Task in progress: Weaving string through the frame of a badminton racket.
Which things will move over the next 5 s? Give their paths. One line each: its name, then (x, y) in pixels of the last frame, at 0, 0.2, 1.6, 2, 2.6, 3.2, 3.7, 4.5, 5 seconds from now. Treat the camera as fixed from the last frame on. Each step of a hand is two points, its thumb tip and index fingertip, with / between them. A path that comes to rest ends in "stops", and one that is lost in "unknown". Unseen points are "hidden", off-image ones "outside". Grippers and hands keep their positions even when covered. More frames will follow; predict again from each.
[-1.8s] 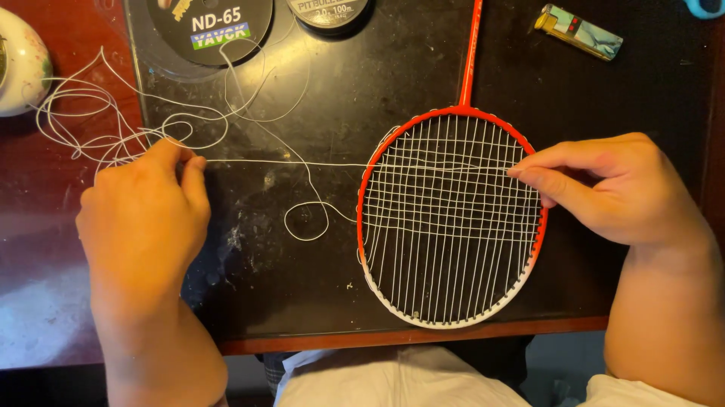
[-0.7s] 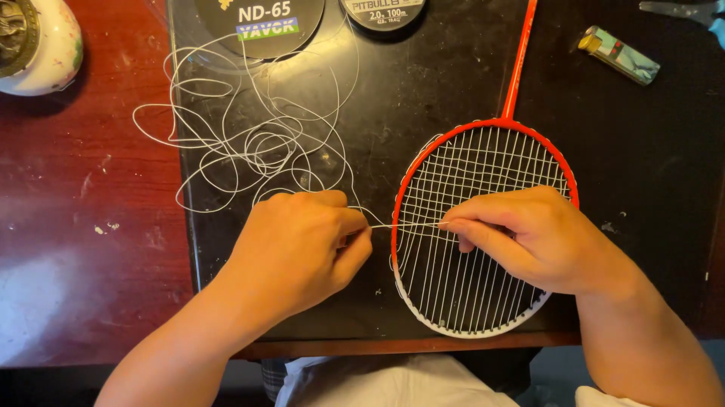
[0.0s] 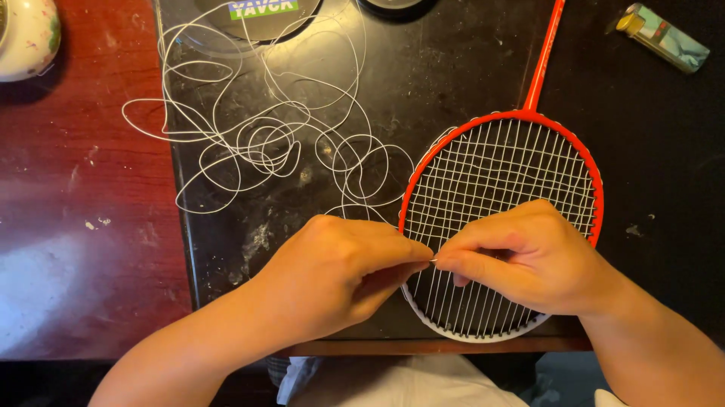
white racket string: (278, 147) (273, 146) (267, 142) (265, 141) (262, 137) (265, 143) (270, 145) stops
left hand: (408, 275)/(421, 254) (388, 265)/(392, 252) (380, 248)/(376, 242) (384, 250)/(374, 244) (389, 251)/(378, 241) (391, 261)/(394, 250) (399, 270)/(400, 256) (398, 272)/(399, 261) (403, 264)/(406, 254)
right hand: (450, 262)/(445, 264) (501, 173)/(506, 160) (541, 109)/(550, 98) (538, 108)/(548, 98) (523, 96)/(547, 91) (546, 72)/(557, 86) (554, 71)/(565, 89) (552, 74)/(562, 91) (545, 74)/(560, 89)

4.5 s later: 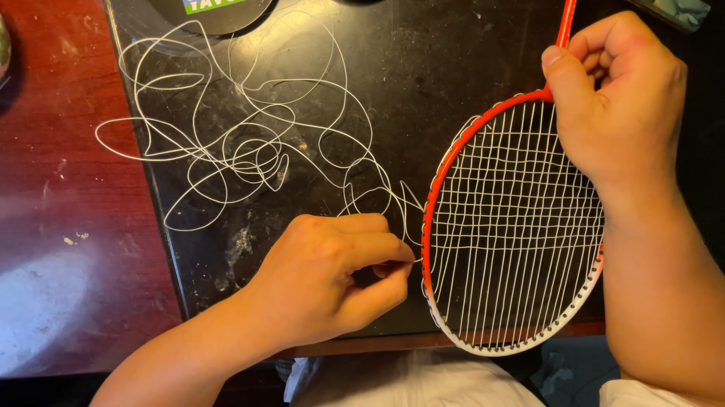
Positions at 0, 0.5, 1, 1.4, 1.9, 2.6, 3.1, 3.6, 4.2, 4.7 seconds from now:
left hand: (400, 278)/(400, 266) (405, 269)/(407, 258) (418, 270)/(421, 246) (420, 269)/(420, 266) (418, 268)/(416, 267) (417, 266)/(422, 261) (415, 274)/(420, 265) (414, 270)/(417, 262) (414, 268)/(414, 257) (412, 267)/(411, 254)
right hand: (558, 53)/(569, 71) (551, 54)/(568, 69) (547, 56)/(560, 71) (549, 59)/(558, 71) (548, 60)/(559, 69) (480, 229)/(473, 210) (446, 278)/(430, 243) (439, 266)/(435, 242) (438, 272)/(433, 243) (427, 275)/(438, 257)

